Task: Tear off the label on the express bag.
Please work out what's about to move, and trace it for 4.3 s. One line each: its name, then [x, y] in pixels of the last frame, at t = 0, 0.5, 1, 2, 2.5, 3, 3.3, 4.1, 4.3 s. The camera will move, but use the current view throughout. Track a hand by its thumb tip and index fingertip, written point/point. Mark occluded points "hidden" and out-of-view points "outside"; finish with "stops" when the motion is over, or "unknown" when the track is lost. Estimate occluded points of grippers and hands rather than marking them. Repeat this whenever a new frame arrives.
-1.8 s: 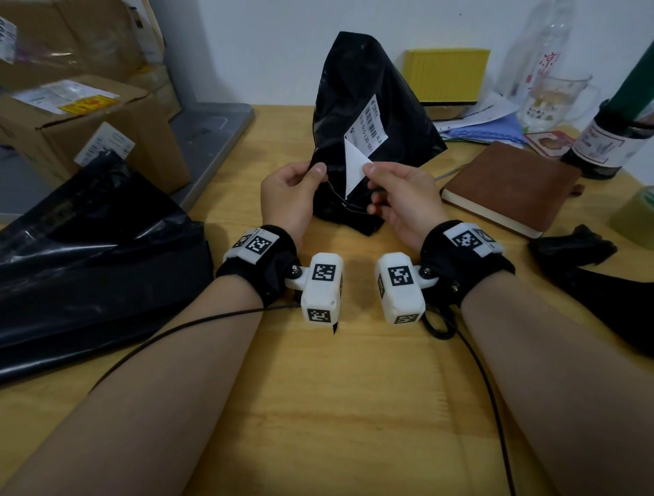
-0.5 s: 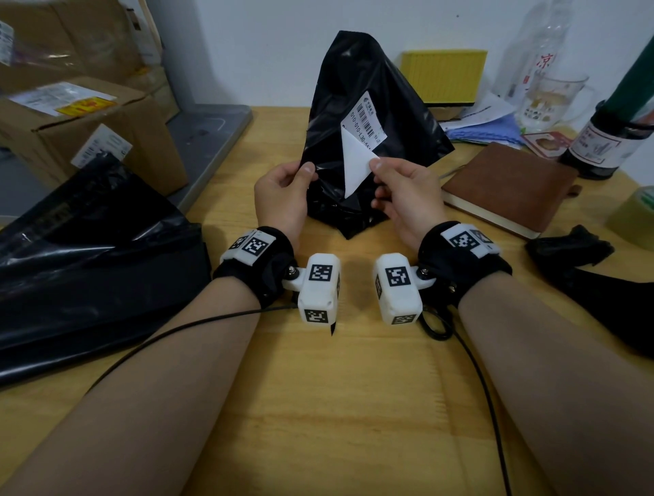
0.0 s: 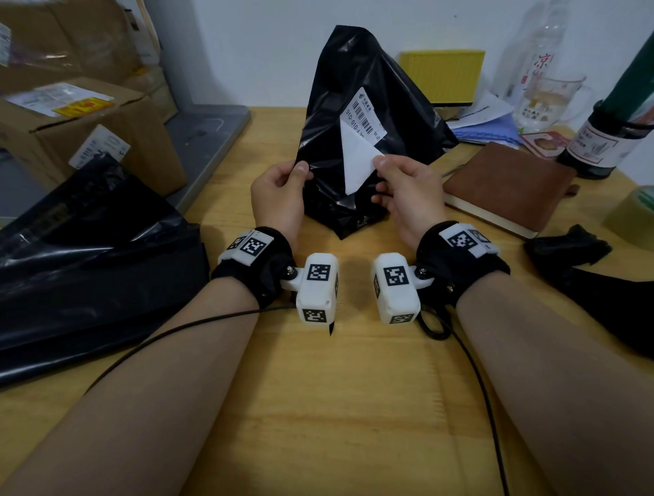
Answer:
torn black express bag: [363, 128] [361, 132] [358, 137] [351, 135] [350, 136] [347, 141] [344, 141] [342, 139] [340, 138]
white shipping label: [360, 141] [362, 145] [364, 148] [369, 148] [373, 145] [382, 147] stops
left hand: [302, 164]/[310, 168] [301, 164]/[308, 168] [299, 164]/[307, 168] [294, 164]/[302, 170] [294, 163]/[302, 169] [291, 164]/[300, 169] [289, 164]/[297, 167] [281, 166]/[287, 167] [279, 165]/[286, 168]
right hand: [376, 161]/[373, 161] [382, 160]/[378, 159] [387, 157]/[381, 157] [400, 154]/[395, 154] [405, 152]/[400, 152] [414, 152]/[410, 149] [418, 149]/[414, 147] [423, 146]/[419, 143] [425, 146]/[420, 144]

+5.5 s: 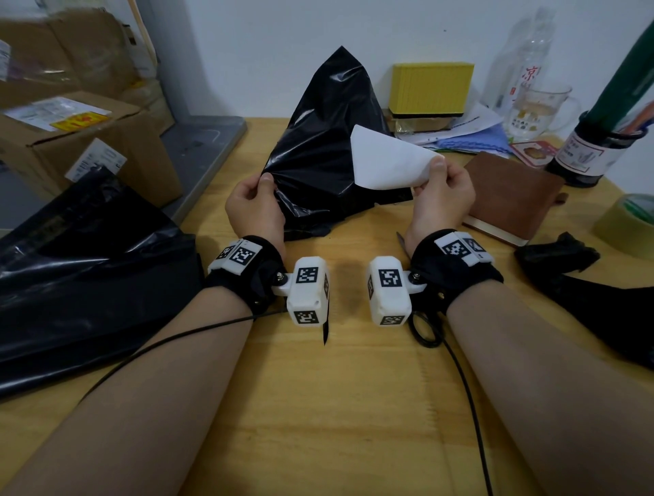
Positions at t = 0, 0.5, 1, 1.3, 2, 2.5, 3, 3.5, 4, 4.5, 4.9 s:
torn black express bag: [331, 148] [328, 146] [321, 143] [325, 153] [303, 186] stops
white shipping label: [391, 161] [397, 160] [413, 157] [430, 163] [397, 220] [404, 363] outside outside outside outside outside
left hand: [267, 177]/[274, 177] [266, 176]/[272, 176] [261, 177]/[266, 175] [264, 170]/[255, 164] [354, 181]/[378, 224] [347, 405]/[355, 394] outside outside outside [369, 482]/[364, 476] [320, 312]/[322, 292]
right hand: [435, 161]/[430, 159] [446, 161]/[441, 161] [463, 167]/[456, 164] [458, 151]/[452, 150] [389, 187]/[386, 201] [439, 393]/[451, 401] outside outside outside [432, 447]/[416, 422] [478, 313]/[439, 318]

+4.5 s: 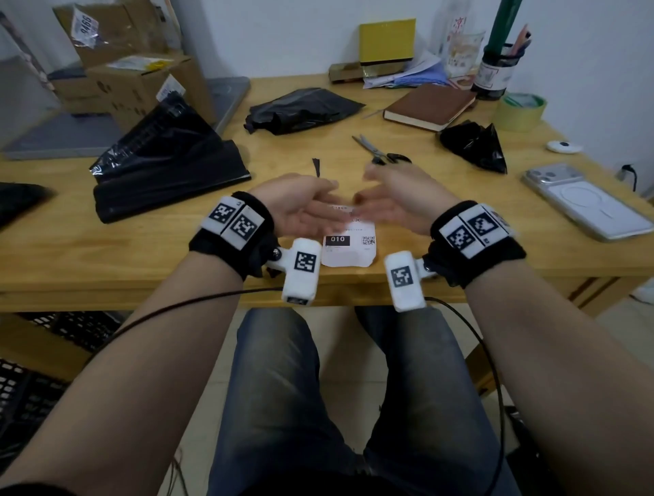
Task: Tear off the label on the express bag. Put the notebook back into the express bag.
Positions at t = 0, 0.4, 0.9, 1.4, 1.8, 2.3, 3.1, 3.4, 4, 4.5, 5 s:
torn black express bag: [301, 109] [301, 109] [301, 109] [310, 104] [287, 116] [292, 119] [468, 111] [496, 110] stops
stack of black plastic mailers: [167, 164] [167, 164] [167, 164] [167, 164] [167, 164] [167, 164] [167, 164] [167, 164] [157, 166] [182, 149] [242, 149]
left hand: [336, 181]/[338, 200] [311, 119]/[313, 123] [300, 113]/[284, 109] [299, 99]/[315, 123] [311, 96]/[320, 114] [294, 105]/[303, 115] [395, 75]/[404, 67] [330, 100]/[346, 94] [256, 181]/[247, 164] [275, 170]/[273, 163] [285, 133]/[287, 139]
right hand: [362, 167]/[361, 180] [378, 111]/[369, 130] [349, 83]/[344, 106] [330, 94]/[325, 109] [345, 98]/[339, 115] [325, 107]/[328, 117] [508, 64]/[502, 53] [413, 76]/[406, 78] [317, 108]/[313, 118] [300, 116]/[298, 127] [308, 128]/[314, 134]

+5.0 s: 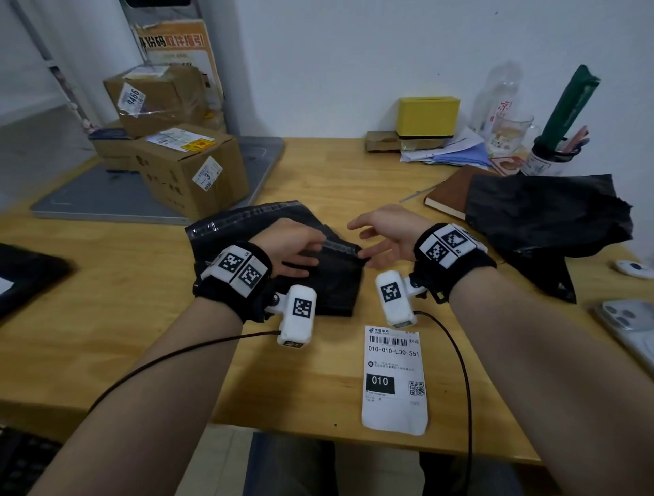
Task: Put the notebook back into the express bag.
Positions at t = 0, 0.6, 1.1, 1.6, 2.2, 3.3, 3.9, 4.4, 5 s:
stack of black plastic mailers: [278, 251] [273, 247] [272, 249] [271, 250] [272, 249] [283, 245] [308, 281] stops
black express bag with adhesive strip: hidden hidden [345, 259] [343, 257] [343, 252] [380, 165] [422, 147] [399, 140] [383, 145]
left hand: [325, 235]/[326, 239] [334, 238]/[336, 256] [328, 237]/[332, 242] [323, 243]/[316, 241] [313, 232]/[315, 236] [245, 204]/[257, 199] [345, 148]/[343, 150] [324, 87]/[324, 91] [358, 99]/[343, 89]
right hand: [350, 228]/[353, 229] [345, 241]/[350, 245] [337, 234]/[348, 238] [339, 230]/[351, 236] [342, 216]/[361, 220] [471, 95]/[466, 97] [533, 61]/[525, 64] [454, 104]/[498, 31] [426, 119]/[426, 139]

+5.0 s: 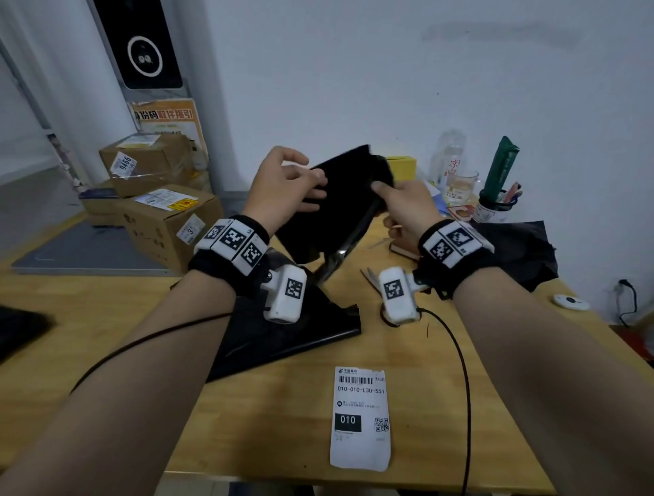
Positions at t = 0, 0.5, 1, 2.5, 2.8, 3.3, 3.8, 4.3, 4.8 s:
stack of black plastic mailers: [276, 329] [276, 329] [258, 307] [164, 321] stops
black express bag with adhesive strip: [337, 210] [392, 259] [391, 255] [391, 255] [391, 255] [391, 243] [393, 246] [364, 248] [344, 255]
left hand: [318, 173]/[306, 165] [313, 248]/[315, 243] [293, 277]/[291, 286] [341, 247]/[341, 250] [377, 236]/[379, 230] [354, 239]/[350, 240] [352, 244]/[349, 243] [335, 261]/[343, 261] [321, 239]/[308, 239]
right hand: [377, 185]/[377, 201] [421, 232]/[429, 230] [324, 299]/[331, 310] [381, 238]/[377, 243] [418, 243]/[416, 223] [411, 226]/[422, 202] [415, 229]/[418, 232] [369, 246]/[370, 250] [382, 228]/[381, 232]

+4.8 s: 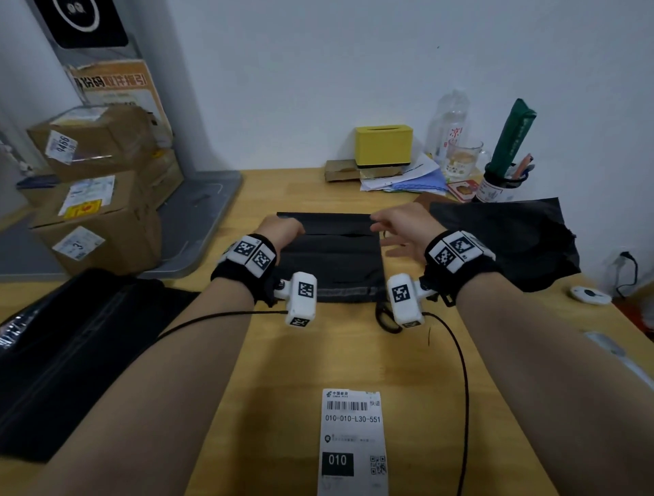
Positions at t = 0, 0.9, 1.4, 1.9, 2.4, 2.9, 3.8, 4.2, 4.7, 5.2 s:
torn black express bag: [511, 238] [511, 225] [504, 244] stops
black express bag with adhesive strip: [329, 256] [337, 260] [337, 260] [337, 260] [337, 260] [322, 265] [326, 271] [308, 275] [309, 247] [307, 245]
brown leather notebook: [431, 199] [423, 215] [384, 183] [341, 193] [353, 209] [354, 213] [349, 217] [367, 245] [356, 297] [348, 284]
left hand: [303, 231]/[289, 231] [406, 216]/[402, 225] [352, 189]/[347, 197] [306, 209]/[310, 225] [308, 268]/[307, 269] [335, 297]/[333, 281] [323, 271]/[311, 277] [311, 263]/[290, 268] [287, 241]/[269, 254] [306, 250]/[289, 251]
right hand: [375, 217]/[373, 220] [432, 219]/[443, 231] [428, 198]/[434, 219] [366, 212]/[359, 214] [370, 229]/[359, 239] [372, 239]/[350, 248] [372, 244]/[356, 246] [411, 242]/[408, 255] [398, 269]/[398, 283] [395, 267]/[391, 280]

